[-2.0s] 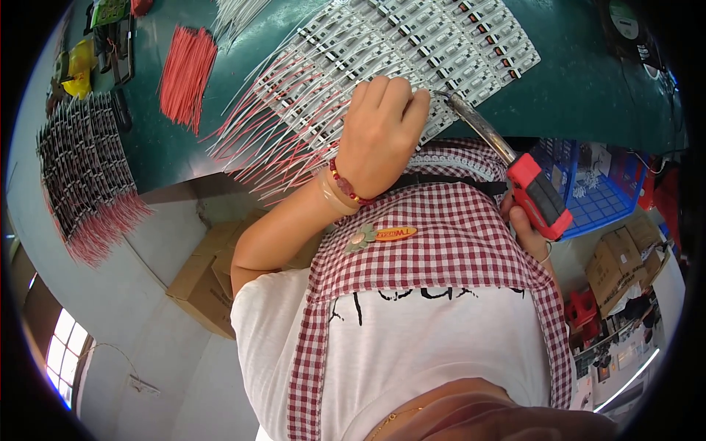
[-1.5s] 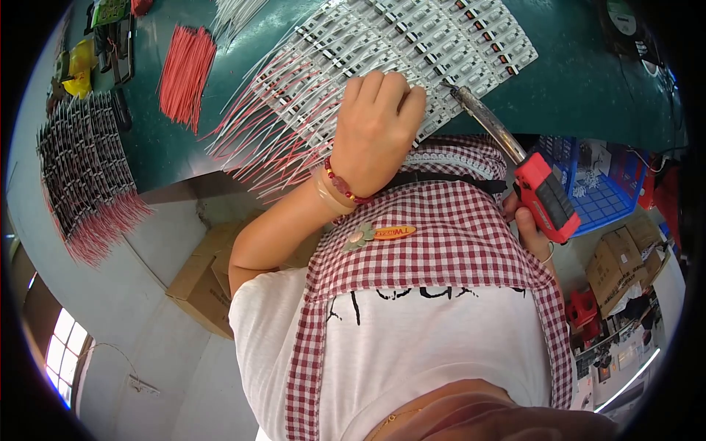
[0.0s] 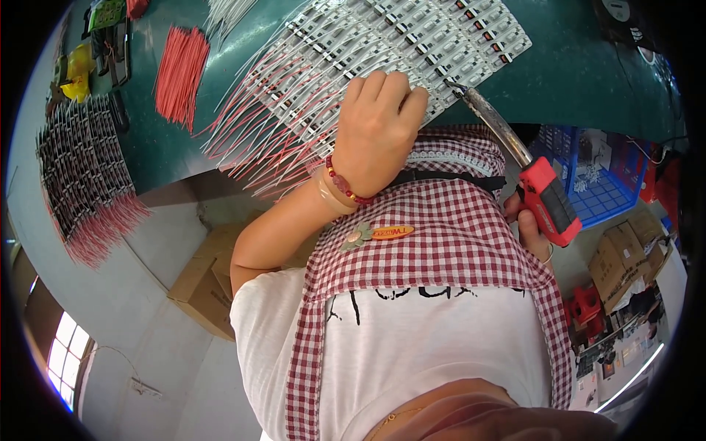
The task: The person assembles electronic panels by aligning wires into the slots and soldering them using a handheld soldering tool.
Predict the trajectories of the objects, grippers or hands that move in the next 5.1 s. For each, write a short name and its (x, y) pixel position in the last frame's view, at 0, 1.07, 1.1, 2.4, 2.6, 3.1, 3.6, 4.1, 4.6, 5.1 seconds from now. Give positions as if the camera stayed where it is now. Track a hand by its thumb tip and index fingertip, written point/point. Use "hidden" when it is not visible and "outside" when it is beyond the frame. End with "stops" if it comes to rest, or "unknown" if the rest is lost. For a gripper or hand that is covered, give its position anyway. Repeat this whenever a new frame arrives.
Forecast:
red soldering gun: (543, 190) (537, 182) (537, 183) (554, 54) (548, 51) (551, 41) (552, 39) (550, 37) (549, 40) (598, 45)
white circuit panel with wires: (392, 50) (392, 50) (392, 50) (356, 59) (356, 69) (359, 69) (356, 60) stops
small bunch of red wires: hidden hidden hidden hidden hidden hidden (148, 89) (158, 67) (172, 76) (221, 22)
left hand: (409, 105)/(420, 97) (414, 103)/(419, 100) (414, 102)/(418, 100) outside outside (209, 49)/(202, 52) (134, 90)/(135, 68) (150, 70)/(157, 52) (167, 74)/(172, 57) (210, 30)/(219, 8)
right hand: (513, 215)/(513, 199) (509, 208)/(505, 195) (509, 207)/(505, 194) (558, 70)/(517, 48) (548, 65)/(506, 46) (550, 54)/(507, 40) (553, 54)/(514, 42) (550, 51)/(510, 40) (548, 54)/(509, 42) (560, 66)/(546, 24)

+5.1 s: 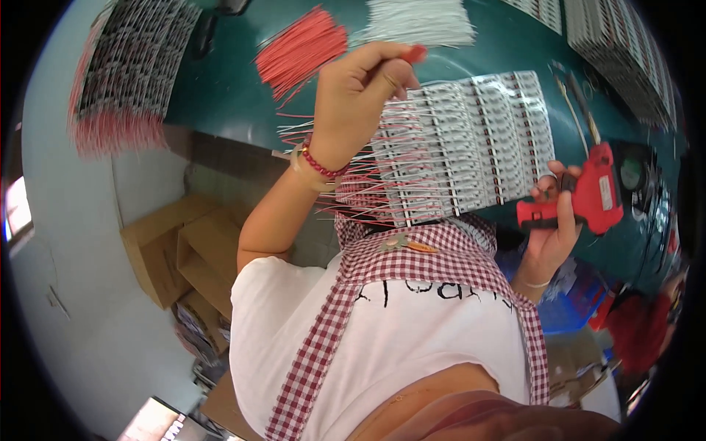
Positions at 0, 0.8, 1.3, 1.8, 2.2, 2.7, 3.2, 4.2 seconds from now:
red soldering gun: (593, 190) (537, 181) (538, 179) (537, 178) (537, 180) (544, 188) (544, 189) (570, 187)
small bunch of red wires: (406, 57) (482, 186) (483, 183) (448, 173) (449, 175) (450, 184) (449, 186) (440, 155)
left hand: (397, 57)/(410, 46) (479, 190)/(484, 184) (479, 185)/(479, 179) (475, 187)/(478, 178) (476, 185)/(479, 178) (477, 194)/(481, 187) (479, 198)/(483, 190) (466, 169)/(478, 164)
right hand: (565, 195)/(568, 168) (491, 192)/(499, 178) (489, 190)/(500, 176) (490, 187)/(496, 180) (486, 195)/(504, 167) (489, 200)/(512, 170) (489, 204)/(509, 174) (547, 210)/(540, 168)

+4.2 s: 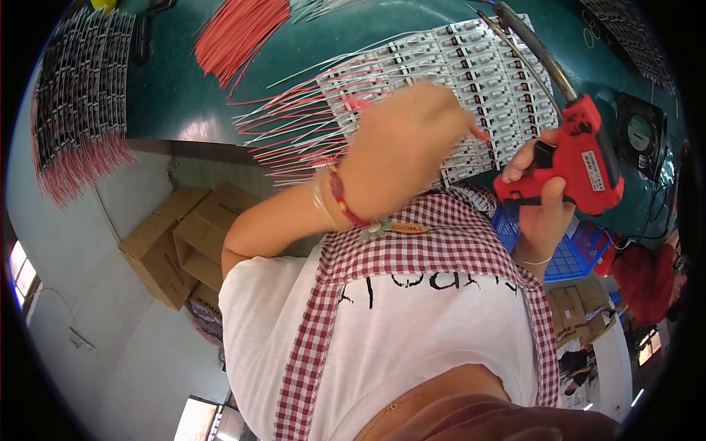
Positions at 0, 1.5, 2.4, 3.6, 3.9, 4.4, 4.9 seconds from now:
red soldering gun: (581, 154) (559, 156) (540, 169) (541, 178) (542, 183) (527, 187) (529, 186)
small bunch of red wires: (417, 119) (383, 55) (392, 68) (393, 77) (397, 74) (397, 88) (398, 89)
left hand: (452, 133)/(466, 126) (418, 61)/(434, 49) (425, 72)/(443, 57) (428, 80)/(444, 66) (426, 80)/(443, 63) (432, 91)/(449, 75) (429, 91)/(445, 76)
right hand: (556, 185)/(542, 126) (535, 174)/(533, 149) (505, 185)/(509, 170) (512, 192)/(517, 167) (512, 198)/(515, 172) (498, 201)/(505, 182) (500, 202)/(508, 179)

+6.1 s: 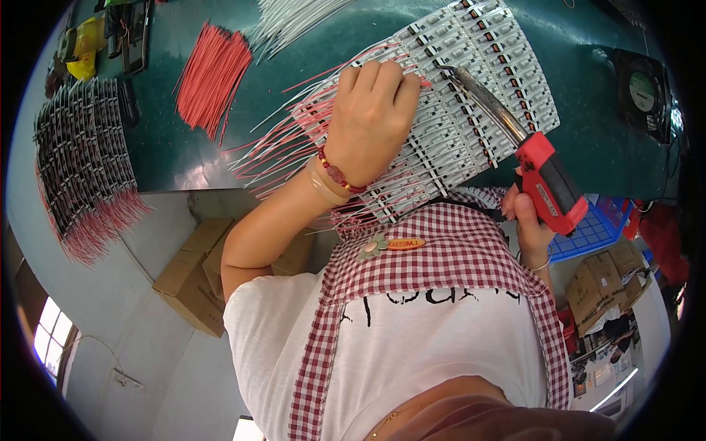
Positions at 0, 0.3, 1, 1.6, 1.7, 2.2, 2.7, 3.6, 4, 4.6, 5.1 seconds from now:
red soldering gun: (544, 175) (541, 181) (543, 186) (535, 194) (532, 194) (530, 192) (540, 200) (538, 206) (524, 201) (530, 206) (533, 210)
small bunch of red wires: (370, 103) (375, 114) (376, 114) (379, 121) (380, 122) (380, 123) (381, 120) (383, 128) (383, 129) (382, 130) (390, 139)
left hand: (404, 97)/(415, 81) (409, 107)/(425, 88) (411, 105)/(425, 89) (416, 116)/(432, 97) (415, 116)/(433, 97) (412, 117)/(429, 100) (412, 115)/(425, 97) (416, 121)/(431, 106) (413, 124)/(428, 108) (414, 121)/(429, 107) (425, 132)/(429, 120)
right hand: (513, 196)/(517, 164) (511, 202)/(515, 171) (510, 206)/(519, 175) (503, 213)/(505, 196) (501, 213)/(503, 196) (498, 212)/(501, 197) (507, 218)/(507, 198) (503, 222)/(503, 207) (491, 219)/(496, 203) (497, 221)/(502, 209) (501, 229)/(505, 204)

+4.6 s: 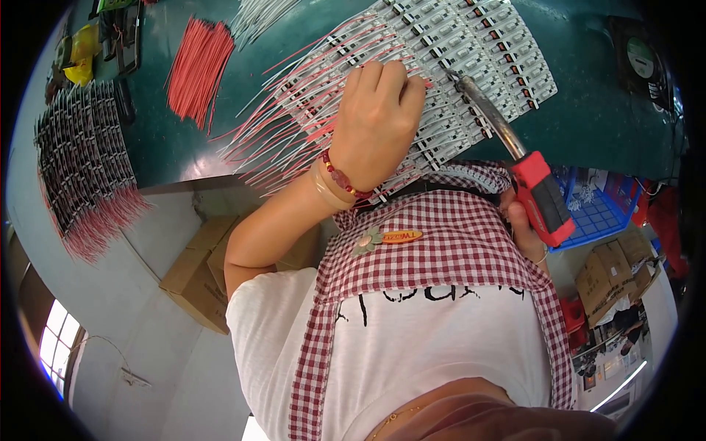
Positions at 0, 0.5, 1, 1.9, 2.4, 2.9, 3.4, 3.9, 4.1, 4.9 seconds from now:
red soldering gun: (536, 187) (539, 191) (529, 191) (530, 196) (537, 202) (529, 204) (536, 208) (526, 208) (533, 214) (528, 207)
small bunch of red wires: (373, 108) (381, 116) (380, 117) (386, 123) (384, 122) (392, 128) (390, 127) (396, 134) stops
left hand: (407, 98)/(421, 82) (418, 108)/(421, 95) (410, 107)/(427, 93) (422, 118)/(431, 103) (421, 111)/(434, 102) (426, 121)/(442, 111) (426, 117)/(437, 110) (429, 126)/(443, 119) stops
right hand: (502, 204)/(507, 191) (507, 212)/(510, 186) (496, 209)/(501, 195) (500, 215)/(504, 204) (504, 219)/(507, 204) (498, 212)/(503, 209) (504, 222)/(509, 209) (496, 216)/(501, 209) (499, 225)/(505, 217) (495, 217)/(501, 206)

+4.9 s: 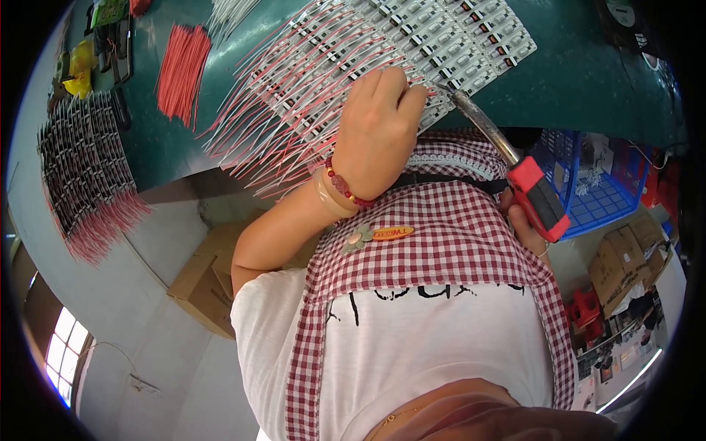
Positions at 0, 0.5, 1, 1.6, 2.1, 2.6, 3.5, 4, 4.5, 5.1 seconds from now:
red soldering gun: (533, 190) (535, 193) (527, 192) (535, 193) (524, 190) (541, 185) (571, 147) (576, 140) (569, 138) (540, 133)
white circuit panel with wires: (395, 50) (395, 50) (395, 50) (395, 50) (395, 50) (359, 51) (352, 65) (357, 68) stops
left hand: (413, 101)/(425, 95) (418, 104)/(427, 97) (417, 102)/(427, 94) (420, 98)/(417, 94) (411, 92)/(409, 89) (414, 87)/(408, 82) (339, 82)/(334, 67) (374, 122)/(369, 105) (348, 94)/(350, 75) (345, 74)/(347, 64)
right hand: (499, 203)/(504, 191) (502, 207)/(507, 197) (498, 204)/(505, 196) (503, 210)/(504, 202) (495, 202)/(500, 195) (515, 205)/(509, 184) (558, 179)/(533, 123) (561, 176)/(535, 119) (553, 177)/(528, 120) (517, 171)/(500, 124)

